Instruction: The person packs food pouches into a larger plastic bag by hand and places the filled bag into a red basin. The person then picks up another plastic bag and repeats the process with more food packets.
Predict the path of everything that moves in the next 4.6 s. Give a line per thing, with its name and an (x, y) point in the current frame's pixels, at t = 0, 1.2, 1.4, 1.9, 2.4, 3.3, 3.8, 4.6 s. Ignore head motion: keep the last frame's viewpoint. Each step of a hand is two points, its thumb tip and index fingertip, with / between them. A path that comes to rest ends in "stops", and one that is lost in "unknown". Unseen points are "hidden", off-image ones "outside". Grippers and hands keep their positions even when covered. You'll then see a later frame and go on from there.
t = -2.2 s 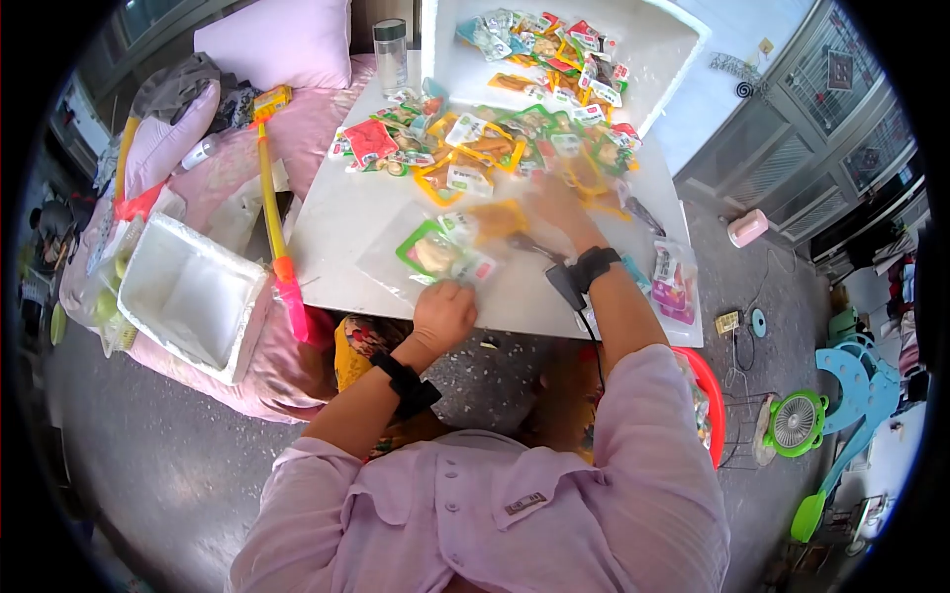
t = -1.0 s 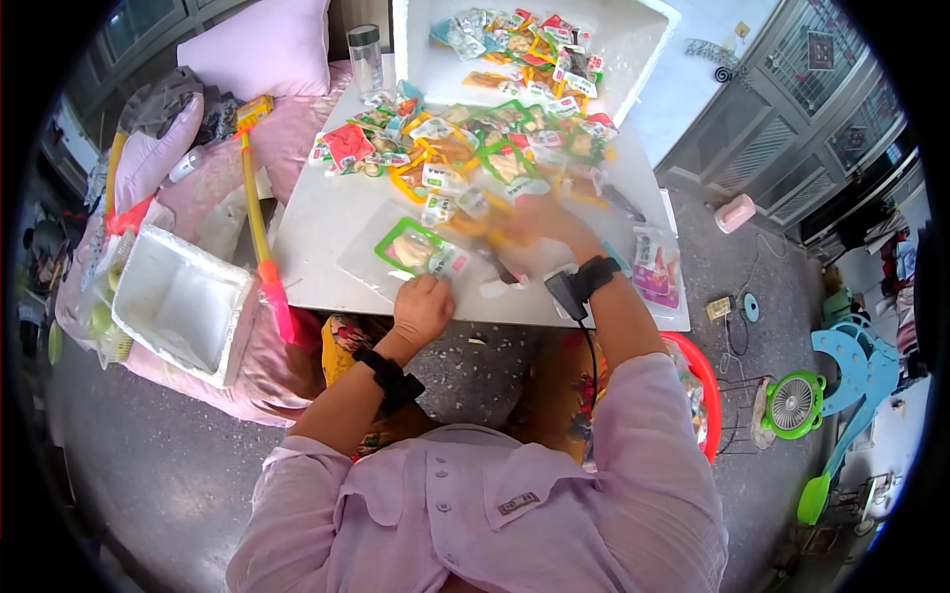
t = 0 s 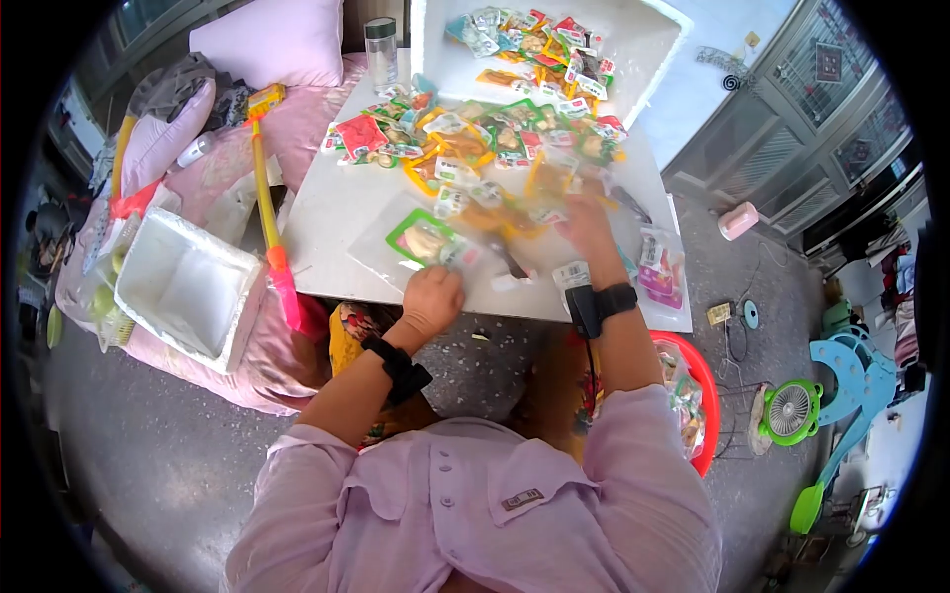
clear plastic bag with food pouches: (417, 243) (425, 251) (423, 249) (425, 251) (431, 258) (417, 265) (410, 251) (426, 264)
green food pouch with white label: (552, 190) (505, 317) (509, 306) (504, 305) (487, 297) (413, 274) (404, 263) (416, 278)
left hand: (457, 288)/(456, 282) (458, 299)/(453, 296) (450, 298)/(440, 289) (448, 290)/(443, 290) (458, 295)/(452, 292) (454, 313)/(451, 301) (453, 299)/(449, 272) (466, 128)/(455, 109)
right hand: (563, 211)/(561, 200) (539, 320)/(530, 305) (536, 312)/(529, 298) (529, 313)/(525, 298) (495, 300)/(491, 284) (461, 300)/(458, 302) (486, 266)/(488, 254) (522, 279)/(533, 257)

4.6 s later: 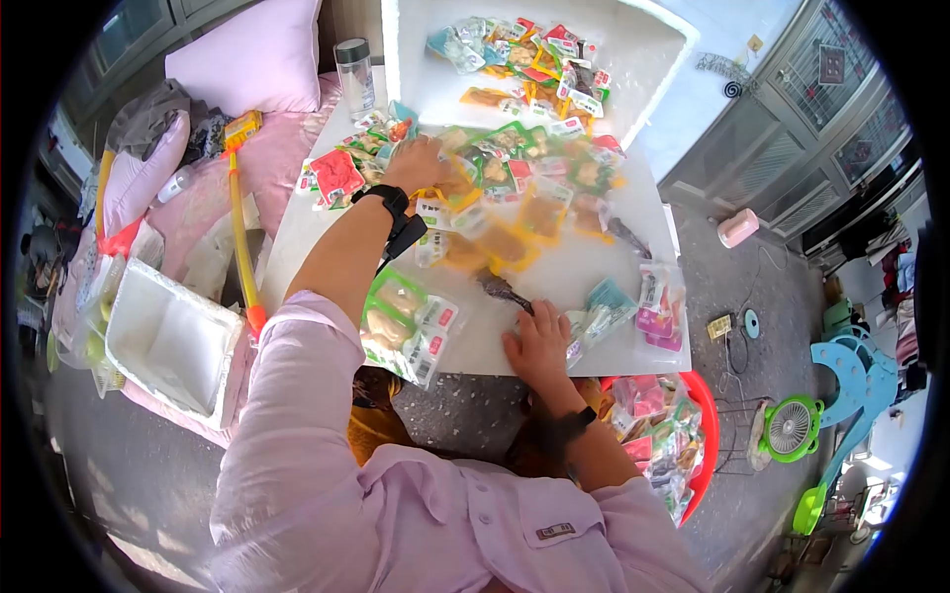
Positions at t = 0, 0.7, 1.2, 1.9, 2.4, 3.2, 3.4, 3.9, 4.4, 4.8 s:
clear plastic bag with food pouches: (407, 326) (407, 326) (407, 326) (407, 326) (407, 326) (395, 328) (397, 329) (408, 340) stops
green food pouch with white label: (457, 144) (457, 144) (447, 153) (453, 227) (469, 438) (499, 389) (488, 388) (419, 362) (415, 371) (417, 362)
left hand: (447, 164)/(435, 142) (455, 201)/(450, 194) (461, 185)/(445, 170) (410, 202)/(427, 193) (429, 398)/(451, 383) (432, 370)/(429, 367) (434, 374)/(432, 365) (445, 393)/(441, 391) (451, 418)/(454, 396) (431, 398)/(442, 383)
right hand: (510, 337)/(523, 314) (512, 336)/(524, 313) (511, 335)/(524, 313) (512, 339)/(524, 314) (516, 400)/(498, 386) (529, 381)/(523, 364) (516, 375)/(508, 360) (465, 374)/(461, 374) (464, 362)/(460, 361) (482, 358)/(478, 352)

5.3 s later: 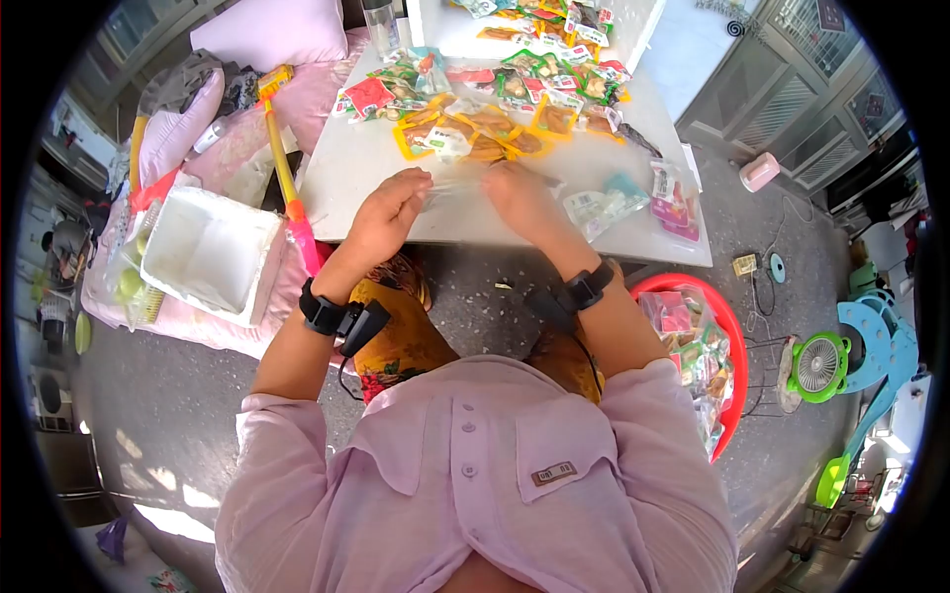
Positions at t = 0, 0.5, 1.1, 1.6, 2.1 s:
clear plastic bag with food pouches: (454, 190) (484, 289) (698, 317) (715, 378) (711, 410)
green food pouch with white label: (461, 236) (489, 293) (695, 315) (713, 379) (709, 410)
left hand: (419, 196)/(427, 184) (466, 244)/(483, 247) (407, 263)/(410, 252) (376, 265)/(374, 256) (376, 264)/(375, 255)
right hand: (491, 186)/(492, 185) (516, 275)/(521, 270) (720, 322)/(718, 319) (737, 384)/(737, 385) (739, 415)/(737, 416)

